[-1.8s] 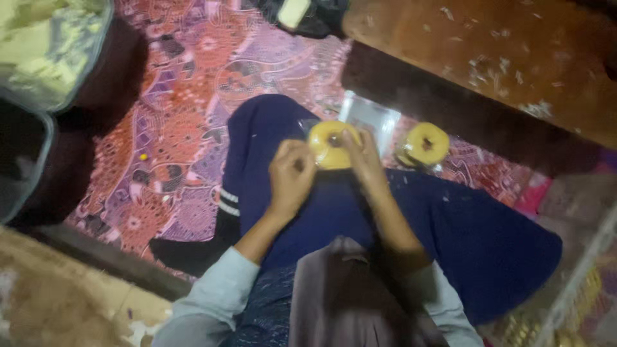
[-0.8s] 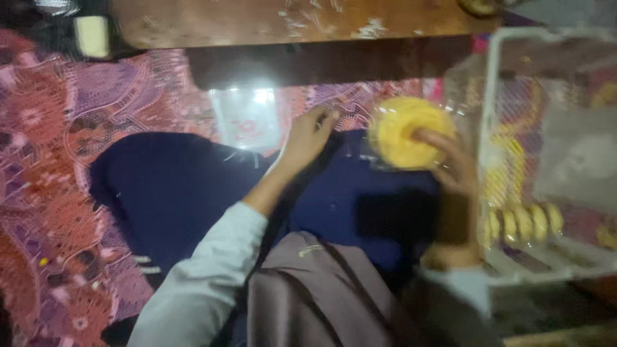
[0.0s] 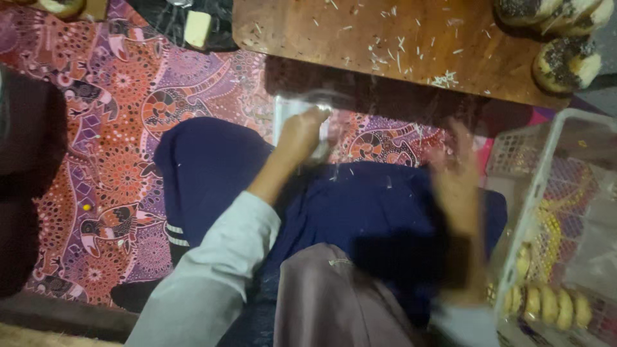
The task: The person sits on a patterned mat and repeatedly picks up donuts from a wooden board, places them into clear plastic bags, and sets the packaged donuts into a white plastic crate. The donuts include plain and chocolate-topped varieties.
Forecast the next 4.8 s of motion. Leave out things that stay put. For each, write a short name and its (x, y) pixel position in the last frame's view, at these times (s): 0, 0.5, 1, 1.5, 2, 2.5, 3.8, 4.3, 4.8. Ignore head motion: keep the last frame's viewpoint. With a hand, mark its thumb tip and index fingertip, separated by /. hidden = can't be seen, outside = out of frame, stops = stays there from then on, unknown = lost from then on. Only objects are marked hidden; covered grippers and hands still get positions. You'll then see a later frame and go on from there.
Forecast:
chocolate and cheese donut: hidden hidden outside outside (303, 40) (278, 98) (167, 199) (167, 175) (224, 164)
clear plastic bag with red logo: (323, 120) (329, 114) (324, 64) (292, 21) (304, 32) (297, 91) (213, 178) (213, 157) (255, 158)
left hand: (320, 128)/(325, 115) (311, 83)/(295, 52) (315, 43)/(299, 29) (247, 18)/(265, 5) (271, 21)/(306, 4) (312, 159)/(307, 133) (180, 187)/(176, 173) (180, 171)/(189, 177) (234, 164)/(233, 167)
right hand: (432, 157)/(454, 131) (345, 115)/(344, 92) (310, 93)/(303, 67) outside (295, 74)/(331, 5) (310, 108)/(315, 66) (251, 188)/(251, 158) (252, 144)/(257, 154) (317, 142)/(314, 136)

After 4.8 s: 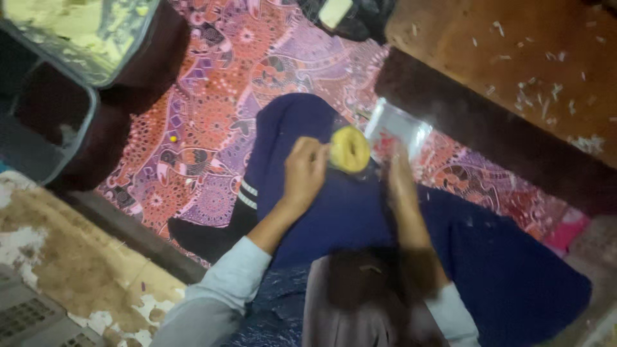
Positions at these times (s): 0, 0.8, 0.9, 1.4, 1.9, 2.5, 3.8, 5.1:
chocolate and cheese donut: (349, 150) (447, 182) stops
chocolate and cheese donut: hidden hidden hidden hidden hidden hidden (497, 86) (440, 141)
clear plastic bag with red logo: (349, 150) hidden hidden hidden hidden (447, 178) stops
clear plastic bag with red logo: hidden (409, 142) (406, 135) (403, 142) (416, 153) (459, 120) (442, 29) (438, 135)
left hand: (325, 150)/(323, 152) (411, 125)/(399, 85) (405, 106)/(394, 75) (387, 131)/(386, 131) (412, 132)/(410, 129) (449, 108)/(453, 91) (406, 20)/(418, 18) (340, 124)/(329, 100)
right hand: (398, 151)/(393, 145) (417, 124)/(416, 120) (428, 127)/(426, 124) (430, 128)/(462, 120) (432, 136)/(428, 132) (519, 181)/(538, 161) (473, 98)/(551, 55) (418, 168)/(479, 135)

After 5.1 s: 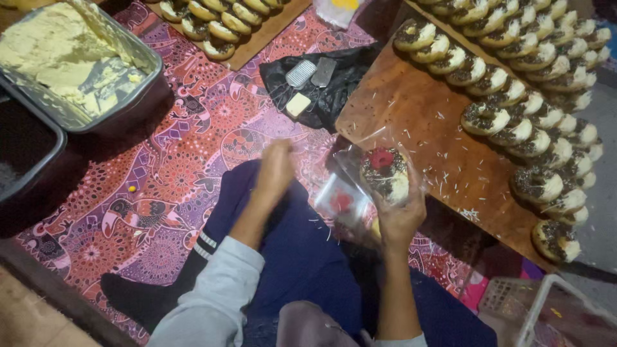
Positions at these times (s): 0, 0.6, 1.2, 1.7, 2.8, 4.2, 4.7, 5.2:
chocolate and cheese donut: (386, 174) (354, 176) (273, 213) (272, 217) (281, 191) (401, 225) stops
clear plastic bag with red logo: (384, 166) (359, 177) (275, 206) (275, 212) (282, 192) (403, 223) stops
clear plastic bag with red logo: hidden hidden hidden hidden hidden (365, 193) (375, 187) (401, 165)
left hand: (311, 158)/(303, 139) (347, 242)/(352, 193) (266, 183)/(274, 180) (276, 194)/(283, 191) (262, 190)/(264, 200) (357, 181)/(357, 171) (376, 171)/(367, 138) (399, 190)/(409, 175)
right hand: (370, 191)/(410, 166) (348, 192)/(373, 157) (303, 186)/(295, 190) (285, 190)/(275, 170) (312, 187)/(316, 200) (399, 179)/(402, 187) (379, 172)/(379, 167) (403, 174)/(411, 153)

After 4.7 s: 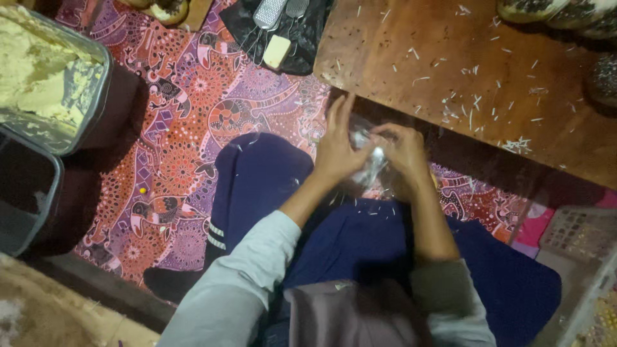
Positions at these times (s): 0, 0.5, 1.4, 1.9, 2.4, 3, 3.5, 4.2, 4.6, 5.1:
chocolate and cheese donut: hidden hidden (517, 17) (410, 101) (400, 117) (351, 147) (293, 193) (252, 236) (258, 230) (270, 235)
clear plastic bag with red logo: (370, 156) (390, 133) (386, 69) (405, 85) (400, 110) (353, 143) (290, 194) (254, 228) (256, 223) (269, 232)
left hand: (366, 139)/(346, 100) (394, 164)/(401, 146) (350, 47)/(379, 45) (345, 64)/(379, 35) (401, 172)/(393, 155) (386, 224)/(385, 205) (281, 220)/(286, 214) (239, 193)/(250, 186) (243, 194)/(255, 187) (259, 204)/(265, 206)
right hand: (374, 135)/(374, 127) (395, 144)/(400, 116) (504, 51)/outside (386, 119)/(441, 80) (404, 136)/(434, 96) (364, 160)/(385, 125) (306, 212)/(306, 178) (254, 214)/(252, 206) (258, 215)/(256, 208) (265, 204)/(247, 187)

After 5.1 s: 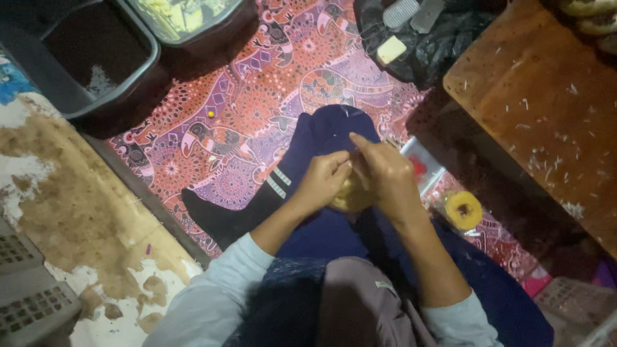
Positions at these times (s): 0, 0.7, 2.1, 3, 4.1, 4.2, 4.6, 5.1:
chocolate and cheese donut: (351, 193) (348, 186) (479, 205) (470, 193) hidden hidden hidden hidden
clear plastic bag with red logo: (351, 190) (347, 188) (479, 205) (470, 193) hidden hidden hidden hidden
clear plastic bag with red logo: hidden hidden hidden hidden hidden hidden (403, 167) (437, 167)
left hand: (350, 163)/(350, 168) (313, 142)/(342, 152) (474, 197)/(465, 198) (457, 182)/(464, 176) (405, 126)/(399, 123) (414, 124)/(422, 113) (400, 141)/(399, 140) (447, 155)/(459, 117)
right hand: (365, 164)/(362, 140) (379, 174)/(365, 167) (494, 211)/(495, 213) (527, 215)/(507, 217) outside outside (528, 283)/(540, 277) (442, 163)/(445, 159)

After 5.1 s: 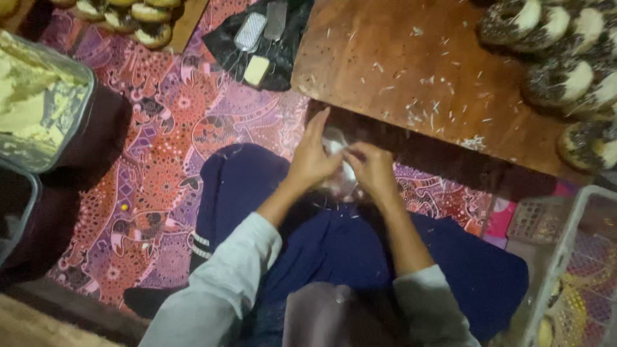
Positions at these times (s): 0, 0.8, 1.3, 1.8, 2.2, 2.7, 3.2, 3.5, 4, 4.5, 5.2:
chocolate and cheese donut: (557, 82) (557, 82) (531, 109) (412, 134) (395, 135) (281, 203) (243, 239) (254, 230) (257, 223) (261, 197) (377, 178)
clear plastic bag with red logo: (339, 162) (441, 144) (397, 109) (410, 126) (394, 132) (289, 202) (248, 230) (259, 221) (259, 219) (262, 198) (377, 178)
left hand: (339, 150)/(324, 114) (420, 107)/(414, 103) (368, 90)/(391, 90) (375, 110)/(405, 111) (401, 189)/(400, 183) (281, 213)/(278, 205) (239, 203)/(243, 198) (237, 211)/(246, 204) (203, 201)/(234, 194) (238, 201)/(237, 213) (335, 146)/(336, 143)
right hand: (346, 154)/(348, 148) (442, 157)/(442, 145) (507, 128)/(556, 96) (384, 142)/(432, 110) (396, 147)/(422, 116) (299, 202)/(296, 190) (240, 219)/(232, 208) (284, 177)/(288, 161) (280, 202)/(271, 192) (290, 190)/(294, 200) (390, 158)/(404, 152)

